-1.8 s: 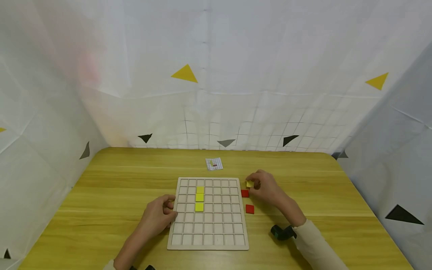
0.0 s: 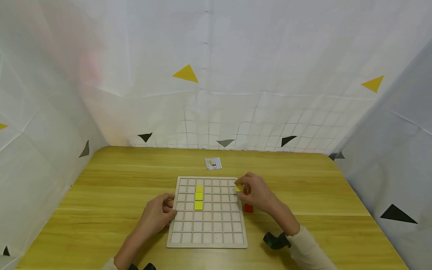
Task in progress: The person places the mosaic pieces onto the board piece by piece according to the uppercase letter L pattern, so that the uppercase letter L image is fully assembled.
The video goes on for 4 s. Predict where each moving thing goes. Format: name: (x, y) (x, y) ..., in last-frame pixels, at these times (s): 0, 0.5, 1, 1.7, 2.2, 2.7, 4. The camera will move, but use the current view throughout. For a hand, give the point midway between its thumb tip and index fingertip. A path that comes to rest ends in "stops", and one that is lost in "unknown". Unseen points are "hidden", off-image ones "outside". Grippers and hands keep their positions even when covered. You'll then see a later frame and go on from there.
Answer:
yellow square tile: (239, 188) (233, 191) (227, 195) (217, 203) (211, 208) (204, 211) (198, 215)
right hand: (242, 190) (236, 192) (229, 197) (220, 204) (214, 209) (208, 212) (201, 218)

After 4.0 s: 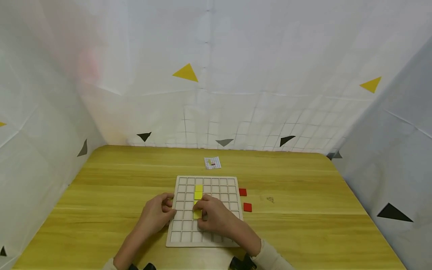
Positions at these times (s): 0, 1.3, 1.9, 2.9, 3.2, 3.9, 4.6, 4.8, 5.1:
right hand: (200, 217) (210, 214) (224, 211) (243, 209) (248, 209) (251, 208) (251, 208) (250, 208) (246, 207)

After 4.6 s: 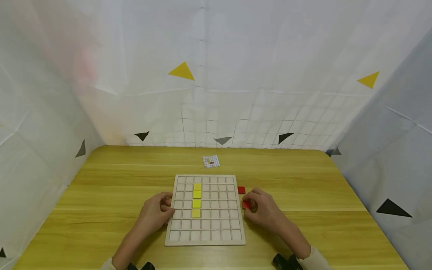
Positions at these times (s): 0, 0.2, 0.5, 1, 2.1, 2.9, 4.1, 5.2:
red square tile: (246, 205) (245, 204) (242, 204) (234, 206) (221, 210) (212, 212) (206, 213) (206, 214)
right hand: (249, 206) (248, 206) (245, 205) (237, 207) (222, 211) (213, 213) (206, 216) (222, 207)

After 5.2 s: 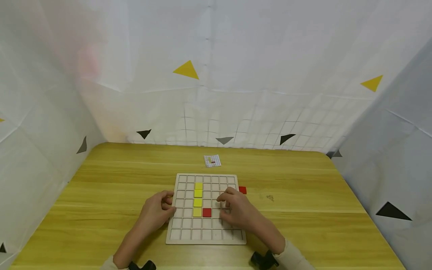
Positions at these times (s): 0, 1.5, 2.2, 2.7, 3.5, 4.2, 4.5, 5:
right hand: (224, 207) (245, 203) (251, 201) (252, 196) (248, 190) stops

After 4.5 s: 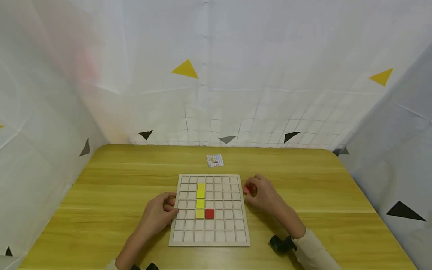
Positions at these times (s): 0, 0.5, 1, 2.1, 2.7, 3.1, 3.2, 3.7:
red square tile: (247, 191) (249, 190) (247, 193) (238, 199) (231, 205) (226, 209) (225, 209) hidden
right hand: (251, 191) (251, 192) (249, 195) (238, 202) (232, 207) (228, 212) (227, 212) unknown

